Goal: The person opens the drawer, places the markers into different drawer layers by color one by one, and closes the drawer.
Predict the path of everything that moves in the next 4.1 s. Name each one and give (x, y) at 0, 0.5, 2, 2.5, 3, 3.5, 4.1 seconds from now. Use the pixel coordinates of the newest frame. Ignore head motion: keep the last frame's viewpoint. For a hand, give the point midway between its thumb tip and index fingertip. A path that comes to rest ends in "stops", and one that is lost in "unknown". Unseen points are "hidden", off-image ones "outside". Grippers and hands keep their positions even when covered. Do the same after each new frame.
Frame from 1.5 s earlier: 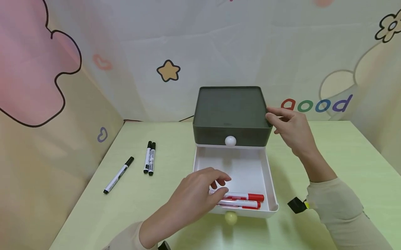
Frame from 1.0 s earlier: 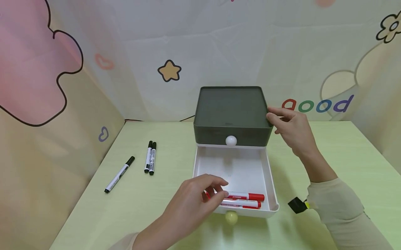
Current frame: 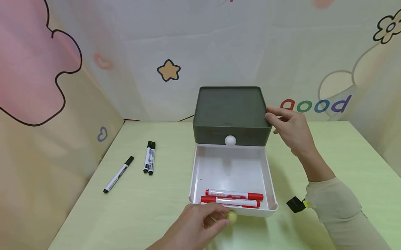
white drawer with yellow-green knob: (233, 183) (233, 182) (233, 177) (233, 172) (232, 168) (232, 162) (231, 158)
left hand: (231, 213) (233, 214) (237, 202) (236, 192) (234, 183) (233, 172) (231, 163)

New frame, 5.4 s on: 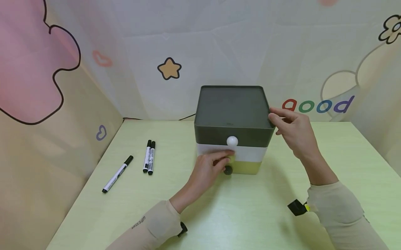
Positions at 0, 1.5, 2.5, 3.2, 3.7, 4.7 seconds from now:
yellow-green drawer with dark knob: (232, 167) (232, 167) (230, 167) (230, 174) (230, 178) (231, 188)
left hand: (232, 155) (229, 166) (231, 167) (232, 179) (231, 187) (233, 205)

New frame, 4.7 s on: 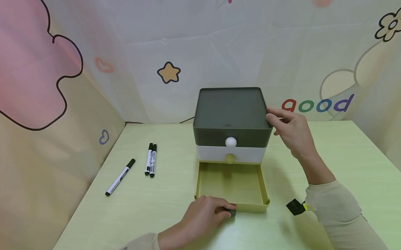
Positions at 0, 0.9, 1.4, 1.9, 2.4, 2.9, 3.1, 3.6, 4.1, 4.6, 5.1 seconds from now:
left hand: (234, 206) (232, 218) (233, 219) (233, 221) (232, 221) (219, 204) (213, 195) (187, 173) (162, 162) (142, 153) (133, 152)

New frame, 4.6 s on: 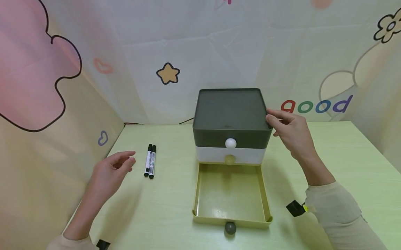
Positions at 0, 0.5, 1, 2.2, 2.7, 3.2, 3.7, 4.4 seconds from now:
black-capped white marker: (119, 178) (119, 178) (119, 178) (120, 179) (120, 178) (121, 177) (127, 171) (132, 165)
left hand: (142, 154) (132, 153) (127, 158) (131, 166) (131, 167) (133, 165) (138, 159) (142, 154)

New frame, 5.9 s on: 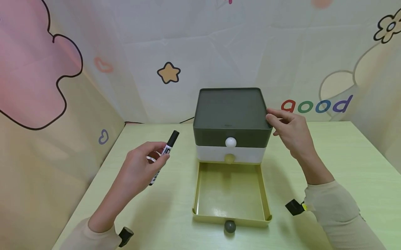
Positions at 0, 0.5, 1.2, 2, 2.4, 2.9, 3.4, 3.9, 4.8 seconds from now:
black-capped white marker: (164, 158) (187, 164) (218, 180) (229, 194) (229, 198) (231, 203) (232, 210) (231, 214) (231, 214)
left hand: (173, 150) (198, 159) (226, 175) (235, 190) (236, 194) (237, 198) (236, 201) (233, 194) (212, 176)

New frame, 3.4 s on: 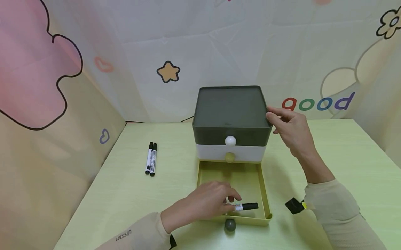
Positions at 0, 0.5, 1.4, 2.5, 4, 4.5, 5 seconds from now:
left hand: (236, 200) (233, 193) (212, 175) (177, 151) (155, 148) (154, 150) (152, 154)

